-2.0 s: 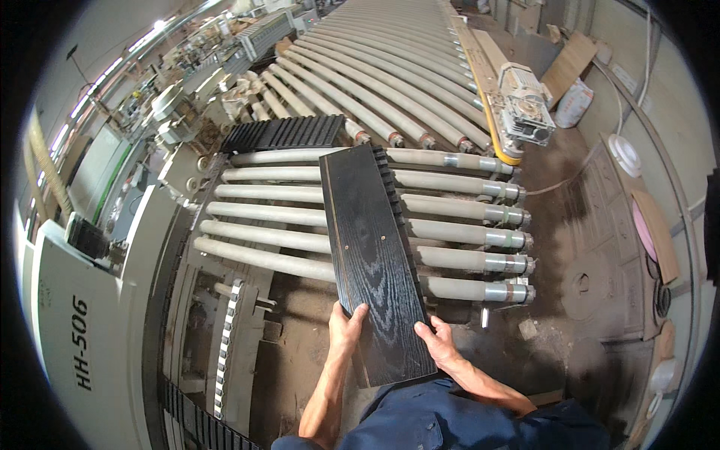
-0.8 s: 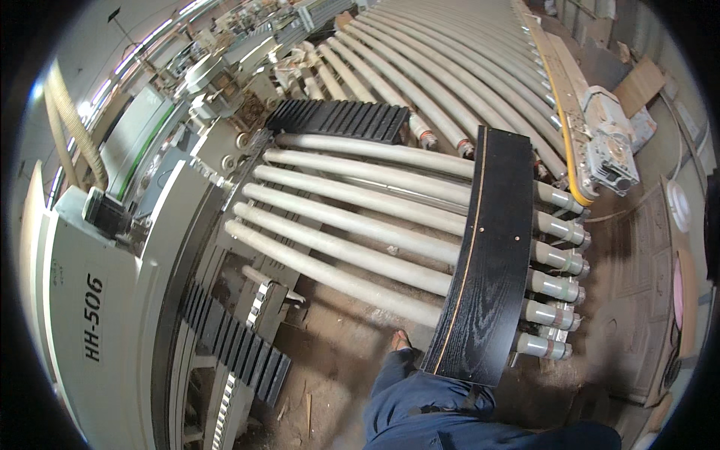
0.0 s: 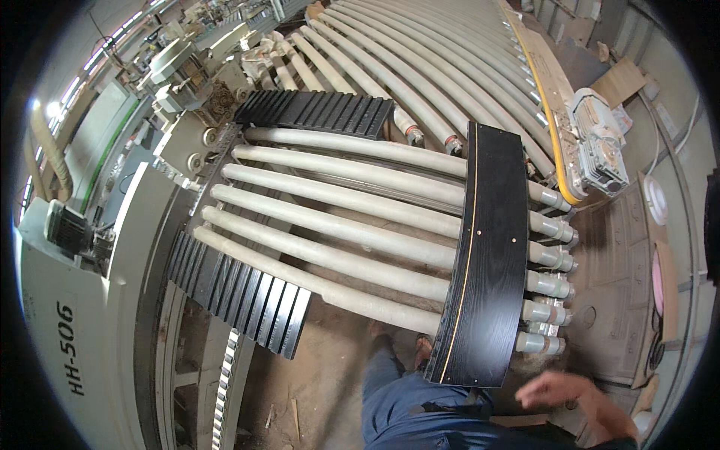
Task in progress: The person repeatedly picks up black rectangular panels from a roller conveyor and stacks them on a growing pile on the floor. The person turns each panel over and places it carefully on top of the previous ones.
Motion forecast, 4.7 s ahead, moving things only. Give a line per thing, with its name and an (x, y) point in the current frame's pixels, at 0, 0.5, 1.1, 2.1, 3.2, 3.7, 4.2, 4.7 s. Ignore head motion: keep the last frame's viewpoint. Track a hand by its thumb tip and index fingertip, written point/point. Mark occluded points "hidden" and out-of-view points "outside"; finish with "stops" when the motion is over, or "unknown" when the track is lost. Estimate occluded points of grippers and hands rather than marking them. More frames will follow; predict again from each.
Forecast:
black grooved panel: (315, 114) (315, 114) (313, 113) (493, 276) (489, 263) stops
black grooved panel: (240, 292) (240, 292) (240, 292) (240, 292) (288, 232) (328, 295) (346, 351) (531, 307)
left hand: (342, 413)/(344, 416) (304, 412)/(310, 409) (329, 311)/(332, 298) (469, 246)/(466, 238) (366, 304)/(362, 291) (299, 310)/(296, 291) (283, 351)/(301, 331) (461, 301)/(471, 282)
right hand: (523, 404)/(517, 401) (363, 163)/(381, 147) (382, 129)/(385, 132) (491, 394)/(485, 392) (429, 327)/(423, 310) (403, 366)/(403, 368) outside/(382, 446) outside/(513, 447)

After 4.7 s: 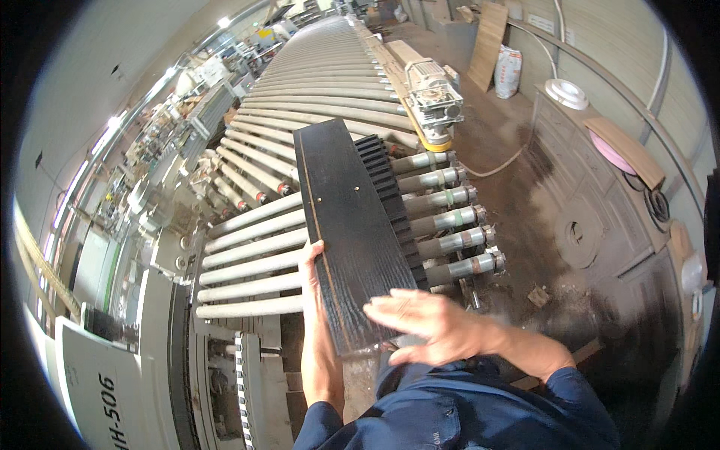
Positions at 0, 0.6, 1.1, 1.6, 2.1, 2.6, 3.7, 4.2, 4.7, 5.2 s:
pair of black wood-grain panels: hidden hidden hidden (423, 330) (321, 273) (338, 276) (332, 271) (347, 264) (349, 263) (346, 251)
black grooved panel: (391, 202) (391, 202) (391, 202) (337, 251) (285, 280) (298, 265) (314, 235) (332, 266) stops
black grooved panel: (351, 231) (374, 228) (368, 229) (366, 234) (316, 301) (321, 291) (325, 242) (341, 270) stops
left hand: (310, 254)/(320, 244) (337, 242)/(340, 237) (341, 338)/(347, 337) (389, 323)/(390, 318) (303, 398)/(310, 389) (302, 419)/(308, 411) (308, 396)/(288, 390) (308, 366)/(269, 367) (317, 362)/(275, 370) (312, 360)/(269, 364)
right hand: (388, 377)/(361, 325) (674, 332)/(620, 260) (420, 265)/(424, 244) (423, 280)/(419, 284) (386, 208)/(397, 186) (338, 188)/(349, 194) (375, 144)/(360, 148) (380, 117)/(372, 134) (381, 115)/(373, 131) (363, 128)/(361, 143)

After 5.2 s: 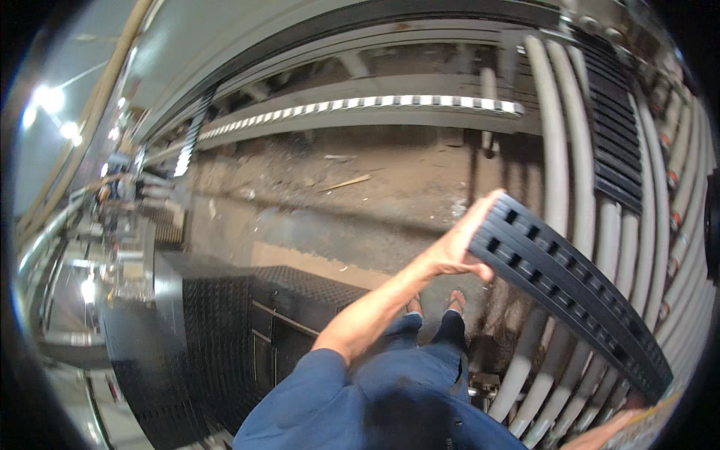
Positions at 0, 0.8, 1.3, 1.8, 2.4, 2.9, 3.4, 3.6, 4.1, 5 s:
pair of black wood-grain panels: (591, 281) (391, 293) hidden hidden hidden hidden hidden hidden hidden hidden
black grooved panel: (579, 295) (397, 305) hidden hidden hidden hidden hidden hidden hidden hidden
black grooved panel: (571, 305) (323, 400) (300, 391) (272, 360) (261, 329) (277, 325) (257, 342) (256, 346) (248, 332) (257, 324)
left hand: (487, 287)/(497, 193) (295, 358)/(299, 333) (285, 415)/(301, 410) (277, 406)/(288, 405) (250, 375)/(265, 375) (265, 373)/(273, 377) (268, 364)/(275, 368) (269, 368)/(277, 372) (271, 357)/(281, 354) (269, 353)/(274, 346)
right hand: (662, 390)/(659, 369) (601, 203)/(585, 197) (369, 186)/(389, 194) (280, 241)/(307, 249) (256, 257)/(270, 258) (261, 251)/(274, 252) (258, 259)/(273, 255) (259, 266)/(273, 261) (262, 272)/(271, 257) (266, 273)/(271, 281)

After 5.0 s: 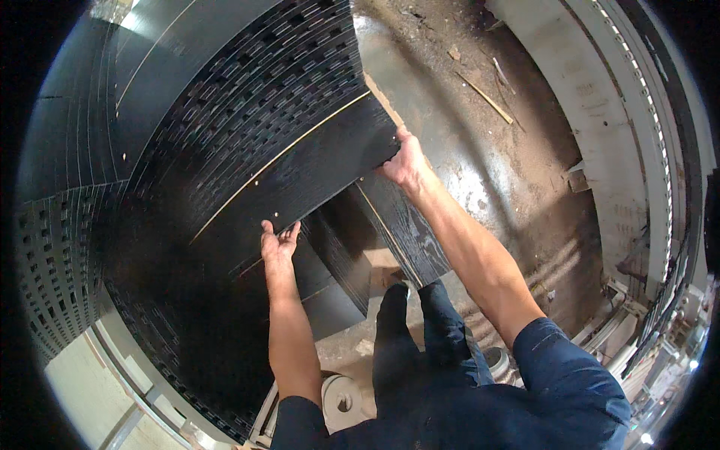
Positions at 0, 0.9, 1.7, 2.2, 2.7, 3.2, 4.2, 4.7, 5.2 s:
black grooved panel: (298, 180) (281, 202) stops
black grooved panel: (657, 351) (657, 351) (657, 351) (657, 351) (650, 357) (652, 386) (608, 408) (606, 406) (615, 393)
black grooved panel: hidden hidden (652, 329) (653, 336) (637, 334) (632, 347) (621, 367) (621, 362) (614, 361)
right hand: (400, 123)/(375, 132) (564, 372)/(560, 366) (621, 364)/(625, 366) (620, 361)/(619, 364) (613, 370)/(621, 372) (611, 402)/(616, 407) (553, 409)/(554, 404) (553, 413)/(553, 412) (551, 410)/(550, 403)

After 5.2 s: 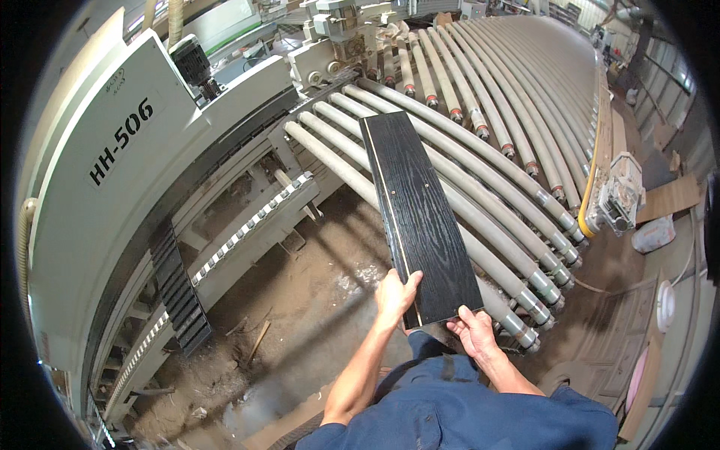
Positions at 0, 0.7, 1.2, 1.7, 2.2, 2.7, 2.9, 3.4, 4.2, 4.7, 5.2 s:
black grooved panel: (419, 216) (426, 227) (486, 239) (489, 234) stops
black grooved panel: (388, 231) (432, 229) (466, 226) hidden hidden hidden hidden hidden hidden hidden hidden
black grooved panel: (178, 287) (178, 287) (178, 287) (178, 287) (178, 287) (178, 287) (317, 185) (324, 199) (268, 320) (413, 225) (532, 239)
left hand: (414, 273)/(397, 273) (412, 293)/(405, 274) (433, 272)/(421, 259) (377, 343)/(376, 345) (380, 424)/(388, 419) (370, 413)/(376, 413) (356, 410)/(361, 407) (347, 366)/(352, 365) (344, 315)/(345, 318) (398, 342)/(410, 313) (440, 343)/(459, 313)
right hand: (461, 310)/(455, 310) (449, 333)/(448, 323) (452, 327)/(452, 327) (438, 238)/(436, 233) (341, 209)/(345, 180) (373, 174)/(380, 160) (384, 166)/(390, 153) (382, 187)/(387, 180) (339, 221)/(338, 208) (427, 200)/(424, 195) (538, 220)/(536, 216)

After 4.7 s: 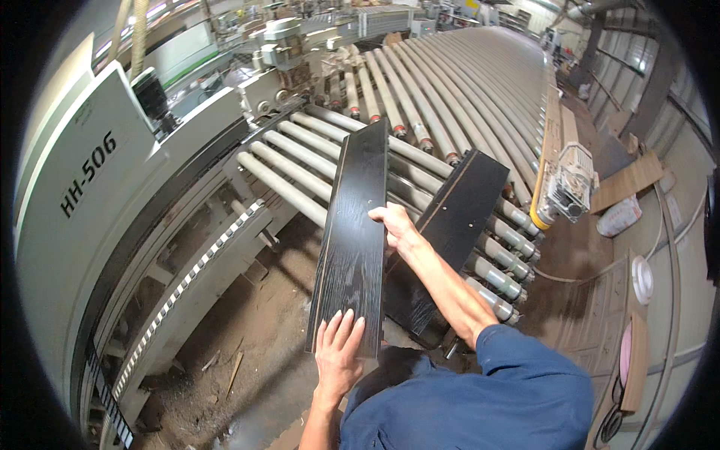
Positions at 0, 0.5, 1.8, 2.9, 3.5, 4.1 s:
black grooved panel: (352, 234) (474, 231) (415, 263) (276, 447) stops
black grooved panel: (109, 399) (109, 399) (109, 399) (109, 399) (157, 331) (170, 286)
left hand: (356, 349)/(362, 319) (399, 346)/(411, 315) (354, 315)/(362, 312) (348, 428)/(352, 425) (378, 435)/(382, 429) (353, 428)/(357, 424)
right hand: (371, 212)/(368, 207) (482, 217)/(480, 213) (456, 227)/(466, 211) (308, 245)/(304, 229) (238, 282)/(225, 265) (277, 241)/(265, 225)

